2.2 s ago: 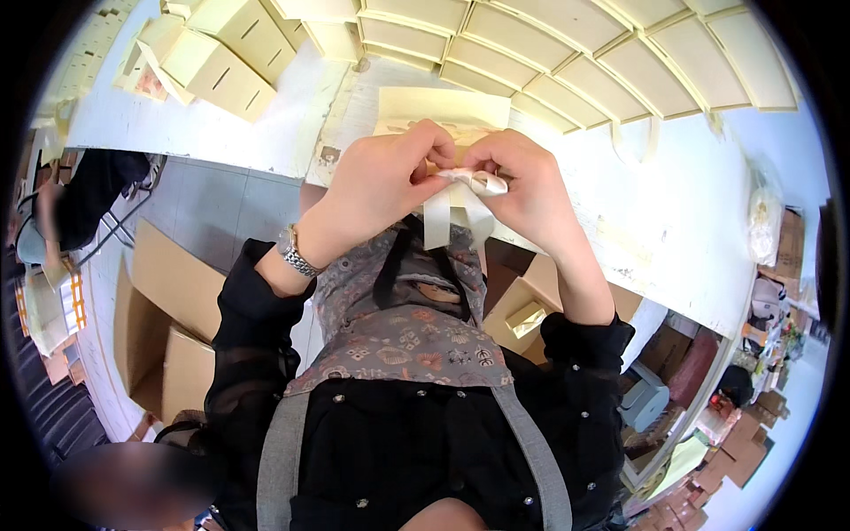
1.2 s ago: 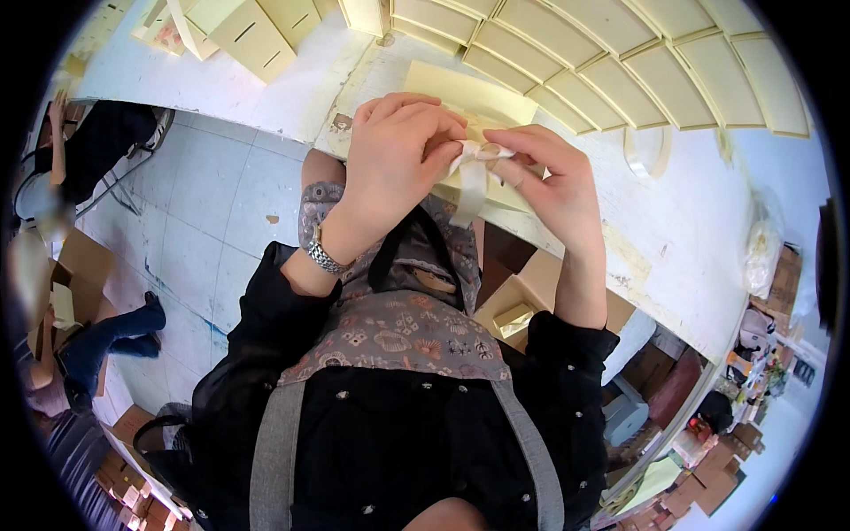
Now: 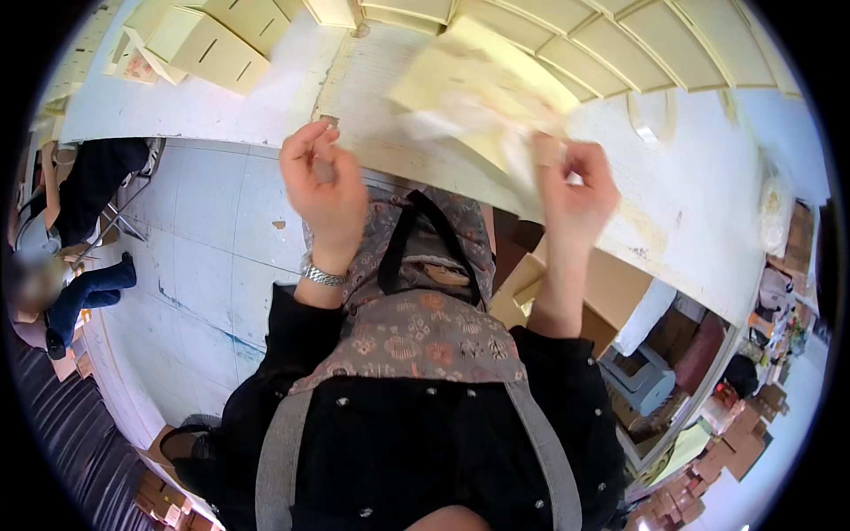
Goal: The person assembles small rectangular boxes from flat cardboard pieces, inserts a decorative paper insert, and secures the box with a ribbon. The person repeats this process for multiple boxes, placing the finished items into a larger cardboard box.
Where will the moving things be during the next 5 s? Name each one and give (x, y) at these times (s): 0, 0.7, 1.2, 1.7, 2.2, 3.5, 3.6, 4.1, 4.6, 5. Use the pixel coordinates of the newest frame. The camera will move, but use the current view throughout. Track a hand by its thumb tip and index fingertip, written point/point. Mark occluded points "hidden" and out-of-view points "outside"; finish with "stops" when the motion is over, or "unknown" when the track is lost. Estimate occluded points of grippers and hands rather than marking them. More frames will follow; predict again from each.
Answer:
cream floral gift box: (485, 100) (484, 149) (457, 162) (574, 284) hidden hidden hidden hidden hidden hidden
cream satin ribbon: (485, 125) (482, 221) (459, 224) hidden hidden hidden hidden hidden hidden hidden
cream floral gift box: (212, 53) (212, 53) (212, 53) (212, 53) (197, 87) (465, 150) (457, 149) (459, 156) (483, 170) (477, 170)
left hand: (328, 138)/(320, 117) (425, 164)/(397, 92) (401, 187)/(376, 143) (484, 278)/(505, 206) (199, 138)/(184, 144) (437, 114)/(424, 96) (433, 118)/(416, 99) (425, 163)/(402, 127) (403, 210)/(405, 203) (402, 214)/(406, 200)
right hand: (539, 136)/(555, 151) (601, 186)/(572, 126) (585, 191)/(500, 170) (604, 287)/(623, 238) (543, 242)/(536, 198) (504, 232)/(495, 181) (497, 220)/(499, 163) (536, 168)/(526, 118) (566, 118)/(573, 111) (502, 214)/(515, 204)

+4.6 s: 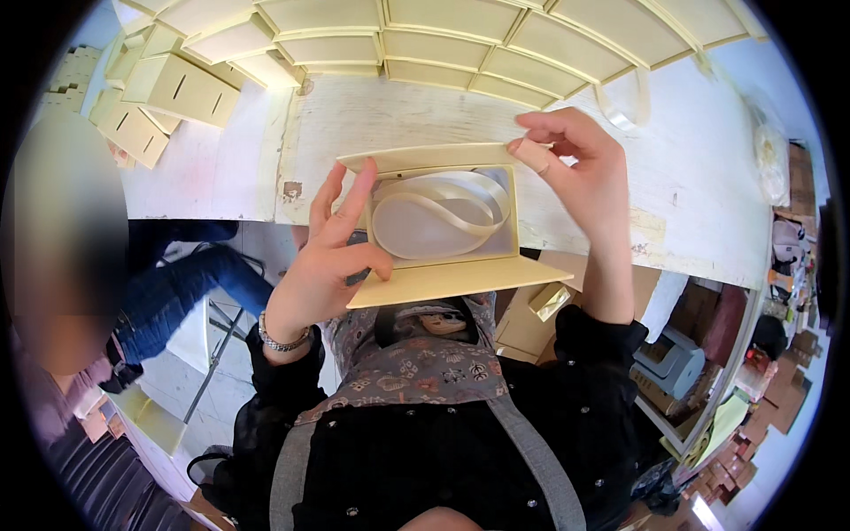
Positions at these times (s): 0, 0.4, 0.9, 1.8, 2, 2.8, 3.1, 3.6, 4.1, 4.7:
cream floral gift box: (445, 223) (440, 223) (384, 167) (377, 152) (377, 152) (361, 178) (396, 173) (403, 178) (410, 173) (403, 177)
cream satin ribbon: (441, 215) (436, 213) (721, 268) (454, 307) (445, 270) (532, 249) (486, 192) (474, 206) (475, 208) (491, 207)
left hand: (381, 270)/(379, 266) (379, 276)/(377, 266) (444, 288)/(413, 247) (443, 324)/(428, 308) (409, 295)/(398, 284) (352, 216)/(328, 204) (333, 202)/(357, 192) (390, 193)/(395, 149) (396, 199)/(402, 151) (397, 203)/(403, 151)
right hand: (523, 144)/(532, 133) (479, 256)/(492, 241) (700, 264)/(707, 256) (459, 321)/(453, 274) (506, 292)/(509, 262) (494, 253)/(481, 242) (484, 207)/(483, 176) (478, 217)/(481, 208) (493, 225)/(494, 221) (497, 218)/(502, 225)

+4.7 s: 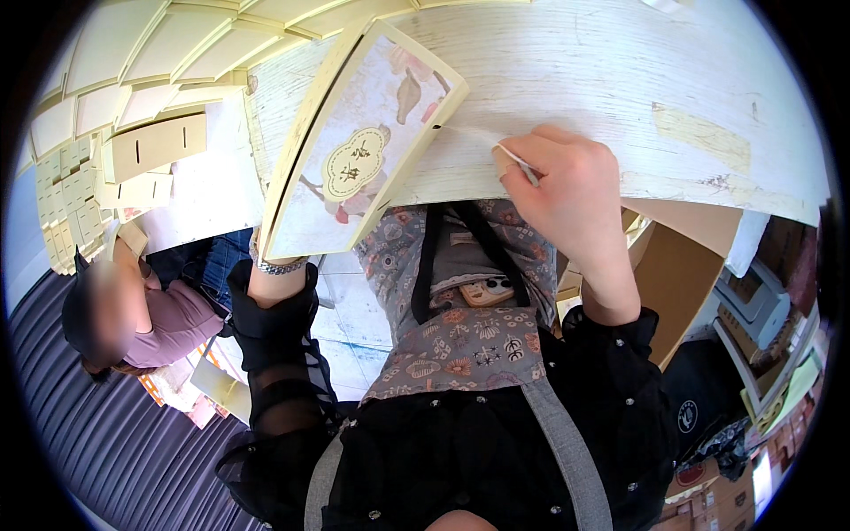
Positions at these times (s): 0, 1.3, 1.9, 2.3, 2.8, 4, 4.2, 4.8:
cream floral gift box: (361, 146) (358, 201) (381, 203) (389, 205) (383, 77) (172, 373) (180, 389) (287, 291)
cream satin ribbon: (498, 146) (363, 191) (326, 223) (303, 245) (271, 277) (172, 430) (148, 402) (88, 84)
left hand: (378, 171)/(371, 108) (282, 232)/(265, 224) (385, 268)/(360, 248) (396, 272)/(383, 259) (220, 379)/(228, 353) unknown
right hand: (508, 159)/(518, 166) (373, 196)/(360, 171) (352, 258)/(331, 223) (341, 252)/(323, 208) outside unknown

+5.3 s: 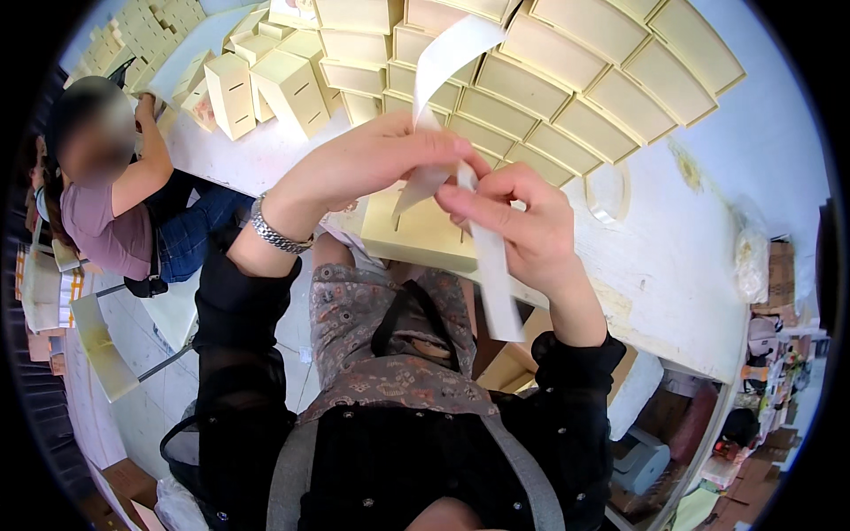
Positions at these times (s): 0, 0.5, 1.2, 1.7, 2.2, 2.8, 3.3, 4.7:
cream floral gift box: (418, 228) (437, 217) (439, 213) (444, 216) (442, 222) (448, 211) (464, 224) (451, 205)
cream satin ribbon: (458, 173) (459, 176) (392, 231) (411, 245) (430, 282) (436, 260) (449, 276) (457, 236)
left hand: (460, 149)/(484, 168) (402, 192)/(419, 177) (364, 167)/(359, 157) (388, 268)/(374, 251) (425, 313)/(420, 306) (424, 254)/(435, 243) (438, 269)/(448, 269) (455, 228)/(468, 214)
right hand: (464, 214)/(441, 197) (495, 169)/(480, 156) (453, 263)/(448, 238) (463, 260)/(450, 244) (433, 289)/(453, 244) (461, 248)/(458, 235) (469, 168)/(457, 167) (478, 243)/(482, 235)

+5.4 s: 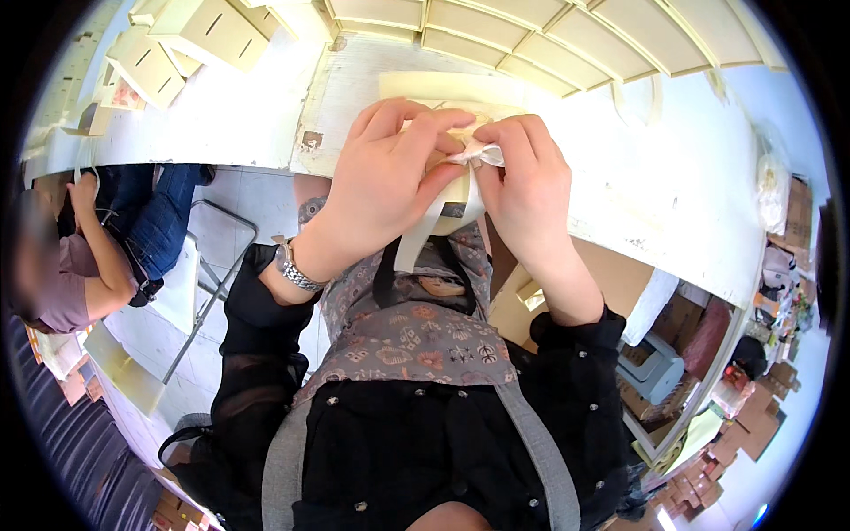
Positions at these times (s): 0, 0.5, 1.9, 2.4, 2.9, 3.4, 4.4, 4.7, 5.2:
cream floral gift box: (452, 126) (449, 127) (472, 156) (458, 187) (491, 169) (566, 322) hidden hidden hidden
cream satin ribbon: (471, 159) (467, 157) (518, 166) (476, 251) (484, 232) hidden hidden hidden hidden
cream floral gift box: (88, 122) (88, 122) (88, 122) (88, 122) (88, 122) (88, 122) (451, 85) (444, 131) (433, 206)
cream satin ribbon: (85, 166) (85, 166) (85, 166) (85, 166) (85, 166) (85, 166) (533, 197) (521, 86) outside
left hand: (455, 167)/(466, 130) (445, 154)/(442, 143) (392, 175)/(354, 110) (342, 124)/(406, 103) (430, 188)/(420, 120) (153, 155)/(116, 135) (395, 171)/(425, 145) (387, 110)/(403, 100) (514, 101)/(501, 82)
right hand: (482, 164)/(485, 143) (491, 157)/(491, 124) (576, 140)/(582, 116) (546, 207)/(570, 168) (541, 158)/(559, 134) (611, 310)/(612, 272) (524, 143)/(512, 128) (616, 135)/(575, 107) outside

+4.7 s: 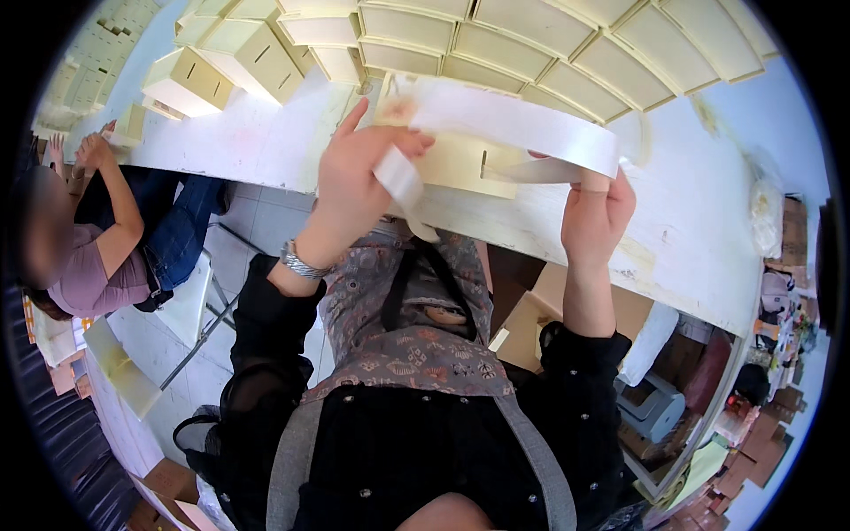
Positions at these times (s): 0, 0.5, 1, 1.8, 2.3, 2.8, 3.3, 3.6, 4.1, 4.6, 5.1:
cream floral gift box: (452, 149) (445, 164) (438, 184) (437, 179) (443, 162) (447, 163) (449, 161) (451, 158) (458, 177) (468, 176) (449, 158)
cream satin ribbon: (505, 126) (476, 27) (437, 85) (455, 139) (411, 196) (423, 209) (428, 231) (435, 219) (448, 209) (452, 218) (455, 201)
left hand: (408, 146)/(420, 139) (504, 139)/(496, 127) (484, 147)/(472, 131) (355, 76)/(399, 71) (345, 128)/(329, 104) (380, 232)/(375, 202) (419, 242)/(415, 228) (429, 204)/(429, 190) (431, 215)/(448, 209) (457, 211)/(473, 186) (448, 204)/(461, 187)
right hand: (586, 163)/(554, 144) (465, 54)/(454, 54) (458, 120)/(460, 94) (541, 114)/(512, 97) (463, 245)/(453, 191) (442, 267)/(453, 194) (451, 219)/(454, 194) (453, 208)/(458, 199) (500, 100)/(483, 103) (388, 333)/(377, 320) (463, 229)/(474, 225)

